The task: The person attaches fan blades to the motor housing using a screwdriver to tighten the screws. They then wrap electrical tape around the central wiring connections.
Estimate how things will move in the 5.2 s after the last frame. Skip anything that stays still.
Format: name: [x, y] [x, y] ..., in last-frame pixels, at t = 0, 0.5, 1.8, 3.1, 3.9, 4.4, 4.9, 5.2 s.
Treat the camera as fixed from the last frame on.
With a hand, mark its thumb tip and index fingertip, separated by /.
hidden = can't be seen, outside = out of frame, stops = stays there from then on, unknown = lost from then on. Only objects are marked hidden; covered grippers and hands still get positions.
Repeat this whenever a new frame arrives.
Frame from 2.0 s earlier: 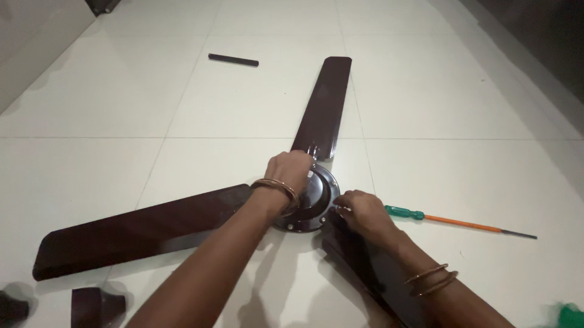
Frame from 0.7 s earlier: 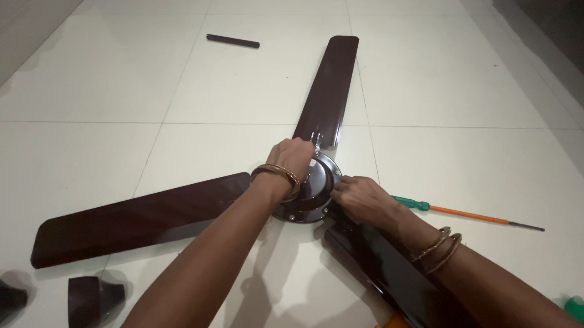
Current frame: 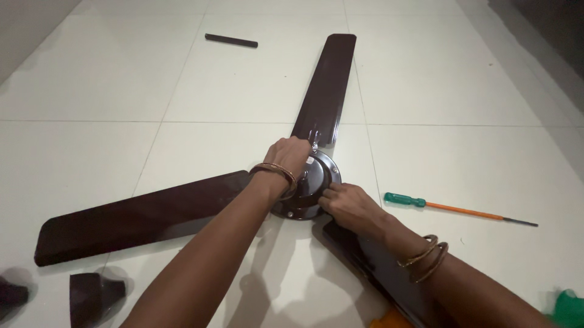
green-handled screwdriver with orange shaft: [458, 210] [458, 210] [458, 210] [458, 210] [460, 199] [461, 180] [477, 180] [484, 186]
left hand: [298, 156]/[301, 154] [297, 163]/[299, 160] [297, 163]/[301, 160] [300, 168]/[301, 162] [394, 172]/[394, 163] [424, 159]/[414, 139] [454, 127]/[446, 110] [510, 118]/[501, 82]
right hand: [332, 205]/[328, 203] [331, 207]/[329, 204] [334, 211]/[329, 202] [342, 205]/[346, 196] [437, 197]/[435, 194] [457, 187]/[442, 176] [448, 171]/[453, 132] [454, 149]/[458, 127]

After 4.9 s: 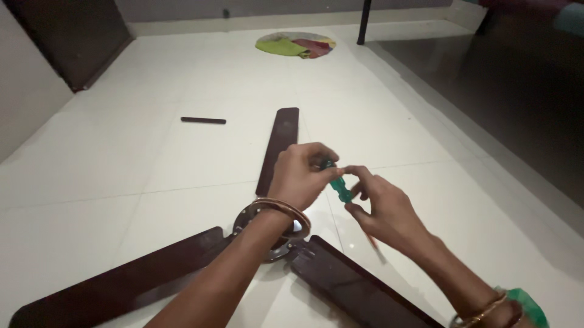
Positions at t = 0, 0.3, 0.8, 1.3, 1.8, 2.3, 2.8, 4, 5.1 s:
green-handled screwdriver with orange shaft: [353, 206] [329, 206] [299, 204] [294, 205] [291, 207] [288, 201] [288, 200] [288, 201] [269, 242]
left hand: [340, 172]/[334, 160] [341, 163]/[336, 142] [291, 161]/[290, 157] [296, 169]/[296, 164] [297, 169]/[295, 163] [301, 164]/[304, 147] [311, 159]/[306, 149] [309, 170]/[316, 154] [254, 185]/[256, 181]
right hand: [347, 204]/[345, 175] [331, 186]/[333, 171] [305, 185]/[314, 175] [300, 188]/[304, 174] [298, 190]/[300, 175] [303, 181]/[298, 167] [296, 182]/[297, 165] [295, 190]/[301, 179] [277, 231]/[274, 220]

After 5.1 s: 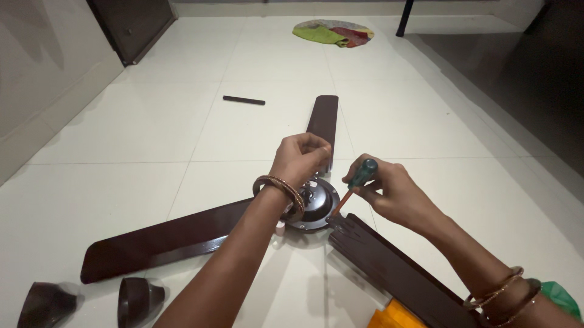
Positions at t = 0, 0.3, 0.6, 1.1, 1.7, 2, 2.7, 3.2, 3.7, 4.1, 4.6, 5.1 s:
green-handled screwdriver with orange shaft: [351, 190] [352, 189] [352, 190] [352, 188] [350, 186] [346, 181] [354, 179] [358, 177] [417, 197] [438, 224] [434, 216] [434, 216]
left hand: [329, 149]/[328, 147] [328, 151]/[328, 150] [329, 152]/[327, 151] [328, 155]/[329, 153] [333, 151]/[332, 150] [361, 134]/[357, 139] [377, 146]/[368, 143] [378, 147]/[376, 133] [325, 157]/[324, 155] [301, 176]/[306, 172] [302, 185]/[300, 183] [303, 190]/[299, 189]
right hand: [350, 188]/[348, 179] [352, 186]/[349, 177] [352, 186]/[349, 178] [352, 185]/[349, 178] [349, 183]/[345, 176] [345, 177]/[345, 164] [348, 172]/[356, 159] [355, 175]/[358, 169] [400, 195]/[394, 186] [405, 224]/[405, 220] [331, 221]/[328, 216] [331, 229]/[329, 226]

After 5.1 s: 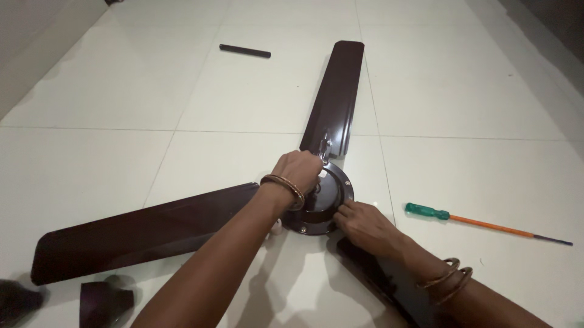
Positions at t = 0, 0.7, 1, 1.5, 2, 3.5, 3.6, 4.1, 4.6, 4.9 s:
left hand: [314, 177]/[309, 175] [312, 174]/[311, 173] [314, 178]/[308, 176] [315, 177]/[311, 174] [313, 174]/[310, 174] [316, 174]/[312, 171] [316, 176]/[310, 174] [316, 179]/[313, 176] [241, 229]/[228, 199] [231, 252]/[224, 195]
right hand: [346, 224]/[343, 220] [360, 209]/[356, 203] [360, 208]/[341, 197] [355, 210]/[354, 204] [358, 212]/[345, 201] [351, 217]/[344, 215] [353, 218]/[346, 215] [355, 228]/[348, 211] [346, 255]/[370, 205] [323, 237]/[345, 183]

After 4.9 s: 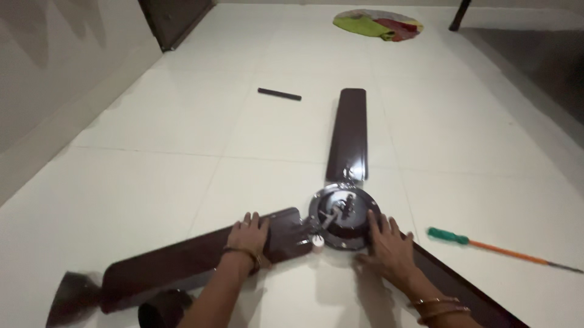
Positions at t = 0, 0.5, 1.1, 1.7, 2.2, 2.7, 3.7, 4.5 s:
left hand: [271, 270]/[266, 218] [265, 277]/[265, 219] [322, 238]/[317, 231] [326, 206]/[329, 205] [343, 207]/[348, 201] [340, 208]/[343, 206] stops
right hand: [355, 261]/[374, 212] [371, 248]/[380, 214] [363, 223]/[370, 212] [358, 211]/[361, 211] [355, 210]/[359, 212] [354, 213]/[356, 211] [355, 216]/[360, 213] [358, 218]/[362, 212]

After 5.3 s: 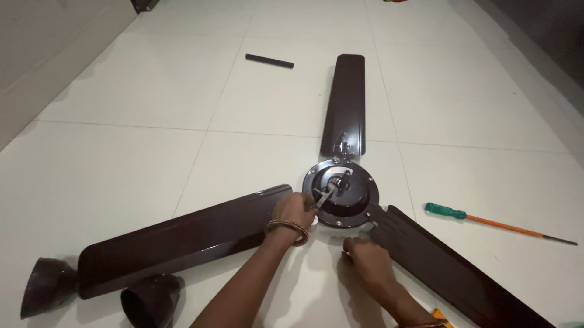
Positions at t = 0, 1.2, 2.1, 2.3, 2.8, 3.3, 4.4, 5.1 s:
green-handled screwdriver with orange shaft: [496, 224] [496, 224] [496, 224] [496, 224] [493, 223] [482, 189] [467, 211] [469, 212]
white capacitor with wire connector: [313, 220] [318, 215] [308, 202] [310, 203] [307, 201] [308, 199] [302, 223] [300, 226]
left hand: [316, 211]/[310, 207] [318, 190]/[321, 193] [321, 186]/[309, 187] [326, 195]/[312, 194] [323, 195]/[311, 191] [325, 187]/[313, 196] [312, 186]/[314, 199] [314, 187]/[314, 197]
right hand: [347, 255]/[348, 252] [345, 187]/[340, 174] [331, 198]/[330, 191] [332, 198]/[329, 189] [440, 220]/[441, 215] [470, 185]/[471, 177] [483, 212]/[500, 215] [483, 213]/[501, 215]

